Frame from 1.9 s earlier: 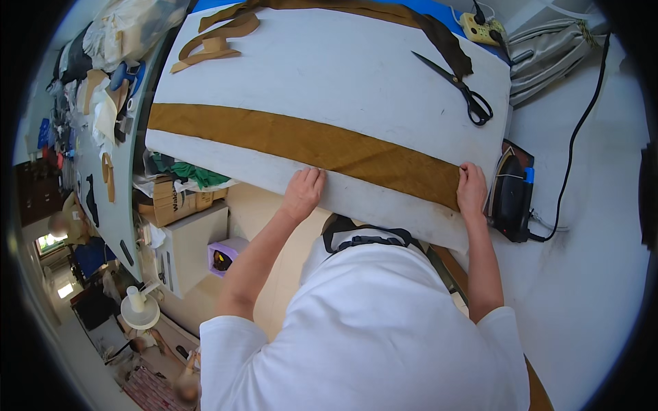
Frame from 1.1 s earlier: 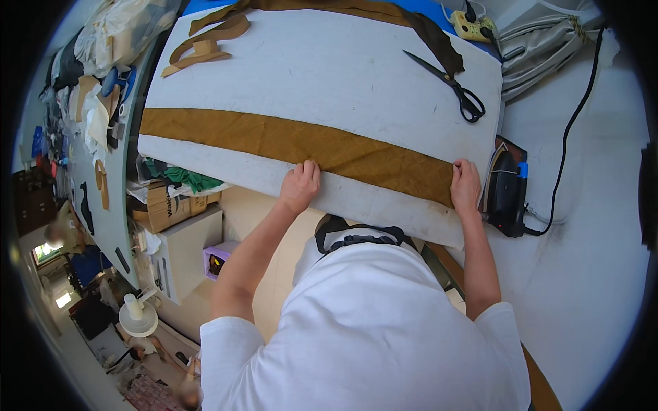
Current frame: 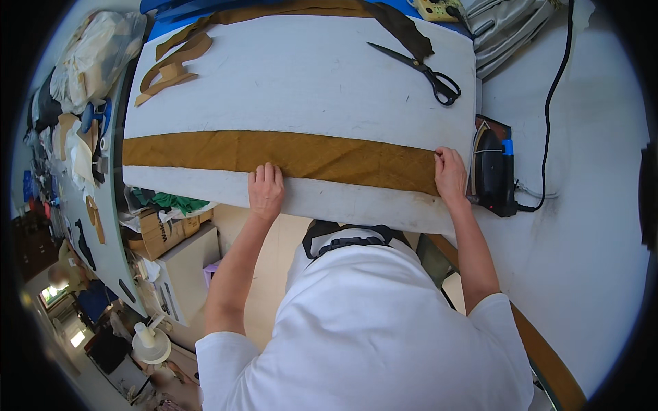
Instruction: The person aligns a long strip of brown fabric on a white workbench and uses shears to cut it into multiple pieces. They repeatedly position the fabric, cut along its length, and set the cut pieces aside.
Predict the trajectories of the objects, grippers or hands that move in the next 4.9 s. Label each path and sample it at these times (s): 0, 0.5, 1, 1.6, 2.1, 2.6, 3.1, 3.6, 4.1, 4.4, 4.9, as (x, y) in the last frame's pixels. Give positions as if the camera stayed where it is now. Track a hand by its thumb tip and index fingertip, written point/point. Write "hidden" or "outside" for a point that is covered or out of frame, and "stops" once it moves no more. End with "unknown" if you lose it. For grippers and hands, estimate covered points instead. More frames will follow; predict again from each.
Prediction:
wide brown fabric strip: (286, 154) (284, 155) (300, 156) (301, 157) (302, 156) (302, 156) (299, 156) stops
left hand: (275, 177)/(275, 166) (275, 179)/(274, 169) (279, 160)/(276, 148) (308, 161)/(302, 142) (315, 165)/(302, 142) (312, 165)/(300, 142) (310, 164)/(299, 141) stops
right hand: (438, 157)/(439, 152) (437, 157)/(438, 151) (450, 174)/(459, 173) (450, 169)/(457, 167) (451, 169)/(461, 163) (451, 170)/(464, 161) (442, 162)/(444, 157) (436, 159)/(438, 152) (434, 154)/(435, 151) (435, 153)/(437, 149) (444, 158)/(443, 151)

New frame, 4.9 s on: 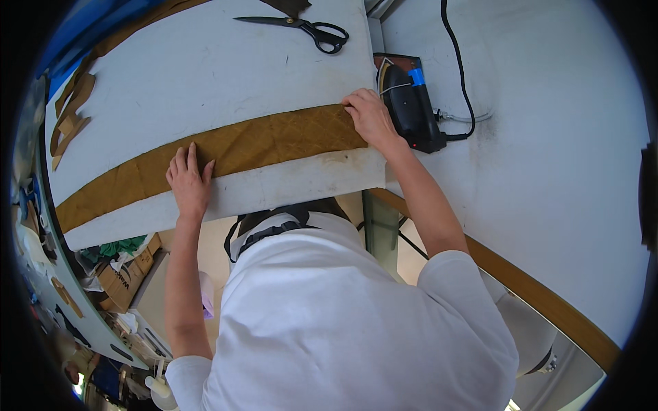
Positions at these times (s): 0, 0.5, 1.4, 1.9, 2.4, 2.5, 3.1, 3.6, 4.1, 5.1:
wide brown fabric strip: (204, 155) (204, 155) (194, 155) (183, 157) (213, 171) stops
narrow tan pattern strip: (69, 122) (69, 122) (69, 122) (69, 122) (69, 122) (69, 122) (69, 122) (65, 131) (116, 140) (193, 156)
left hand: (208, 162)/(191, 143) (209, 162)/(191, 143) (218, 159)/(198, 141) (204, 167)/(186, 156) (191, 200)/(176, 195) (190, 201)/(177, 198) (108, 167)/(101, 157) (132, 131)/(135, 128) (123, 142)/(122, 142) (177, 156)/(167, 160)
right hand: (349, 109)/(345, 102) (341, 108)/(338, 101) (341, 105)/(342, 104) (343, 104)/(341, 98) (310, 129)/(313, 129) (306, 131)/(309, 131) (217, 144)/(215, 141) (175, 168)/(185, 139) (264, 119)/(264, 122) (362, 130)/(366, 136)

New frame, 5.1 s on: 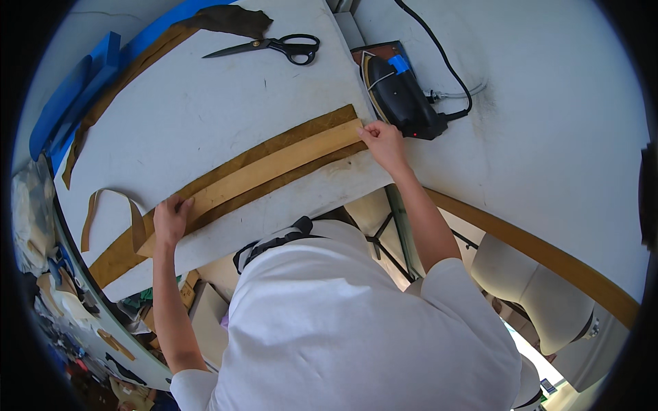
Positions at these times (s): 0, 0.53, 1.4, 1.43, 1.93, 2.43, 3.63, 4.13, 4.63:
left hand: (189, 200)/(181, 205) (193, 197)/(187, 201) (198, 193)/(194, 198) (199, 193)/(194, 198) (202, 194)/(197, 199) (202, 195)/(198, 198) (201, 195)/(195, 199) stops

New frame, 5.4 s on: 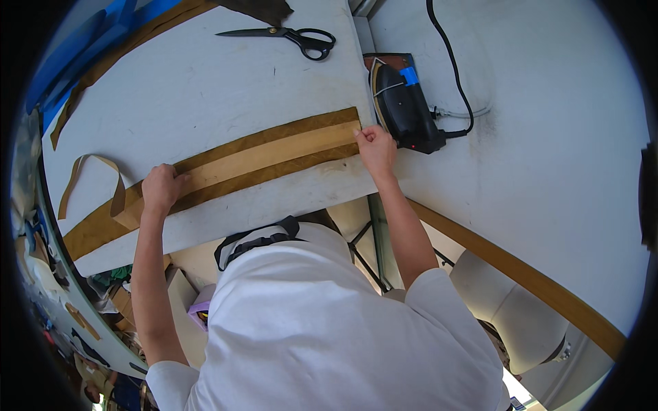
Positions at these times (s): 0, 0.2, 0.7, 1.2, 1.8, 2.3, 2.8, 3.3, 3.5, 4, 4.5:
wide brown fabric strip: (214, 189) (214, 189) (214, 189) (214, 189) (214, 189) (214, 189) (214, 189) (214, 189) (214, 189) (214, 189) (233, 165)
narrow tan pattern strip: (190, 181) (189, 181) (135, 48) (122, 76) (122, 76) (122, 76) (122, 76) (122, 76) (122, 76) (122, 76) hidden
black tailor's shears: (283, 32) (283, 32) (283, 32) (283, 32) (283, 32) (283, 32) (281, 31) (335, 64) (350, 70) (386, 129) (416, 142)
black steam iron: (404, 106) (404, 106) (404, 106) (404, 106) (404, 101) (402, 82) stops
left hand: (184, 179)/(173, 181) (180, 180)/(168, 183) (72, 91)/(67, 82) (207, 222)/(205, 225) (210, 213)/(209, 230) (208, 209)/(208, 227) (215, 212)/(214, 228) (231, 213)/(233, 226) (293, 200)/(291, 209) (355, 178)/(353, 152) (357, 168)/(354, 150)
right hand: (357, 132)/(363, 136) (359, 132)/(365, 135) (303, 78)/(308, 81) (373, 61)/(379, 41) (410, 84)/(421, 84) (408, 63)/(421, 65) (323, 48)/(311, 31) (362, 96)/(364, 89) (365, 93)/(379, 94) (417, 145)/(449, 133) (449, 152)/(482, 144)

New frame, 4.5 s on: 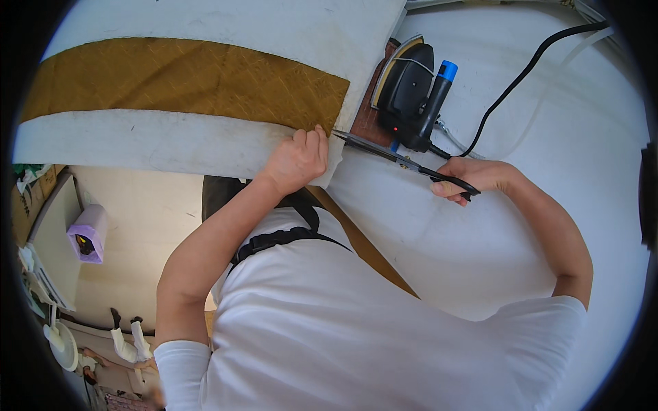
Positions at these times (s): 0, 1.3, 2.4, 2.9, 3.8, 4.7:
black tailor's shears: (409, 163) (396, 152) (388, 148) (384, 147) (373, 144) (364, 142)
left hand: (306, 148)/(315, 126) (311, 149)/(319, 132) (315, 150)/(319, 138) stops
right hand: (430, 190)/(457, 197) (415, 184)/(441, 184) (411, 182)/(438, 178) (407, 180)/(436, 176) (397, 180)/(423, 176) (390, 181)/(419, 171)

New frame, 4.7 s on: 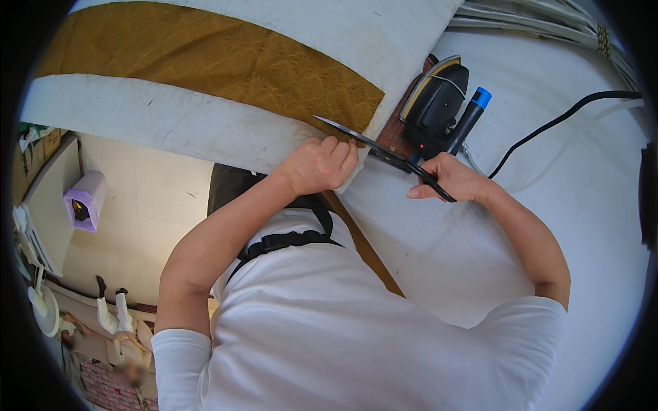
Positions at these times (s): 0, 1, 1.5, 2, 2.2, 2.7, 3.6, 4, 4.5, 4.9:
wide brown fabric strip: (195, 49) (184, 46) (178, 45) (171, 46) (170, 45) (166, 43) (157, 42) (137, 41) (132, 43) (126, 40)
black tailor's shears: (393, 156) (370, 147) (359, 142) (344, 134) (342, 131) (332, 126) (312, 117) (294, 110) (277, 102) (267, 96)
left hand: (341, 156)/(348, 146) (341, 161)/(349, 149) (343, 163)/(347, 153) (332, 168)/(344, 144) (329, 170)/(344, 145) (331, 169)/(342, 145) (332, 165)/(331, 162) (244, 138)/(241, 130) (231, 112)/(229, 100) (232, 112)/(230, 103)
right hand: (408, 197)/(437, 192) (389, 191)/(420, 186) (379, 186)/(407, 181) (364, 178)/(392, 170) (362, 175)/(387, 167) (346, 169)/(373, 163) (321, 157)/(352, 155) (308, 154)/(344, 151) (297, 147)/(332, 144) (286, 141)/(324, 139)

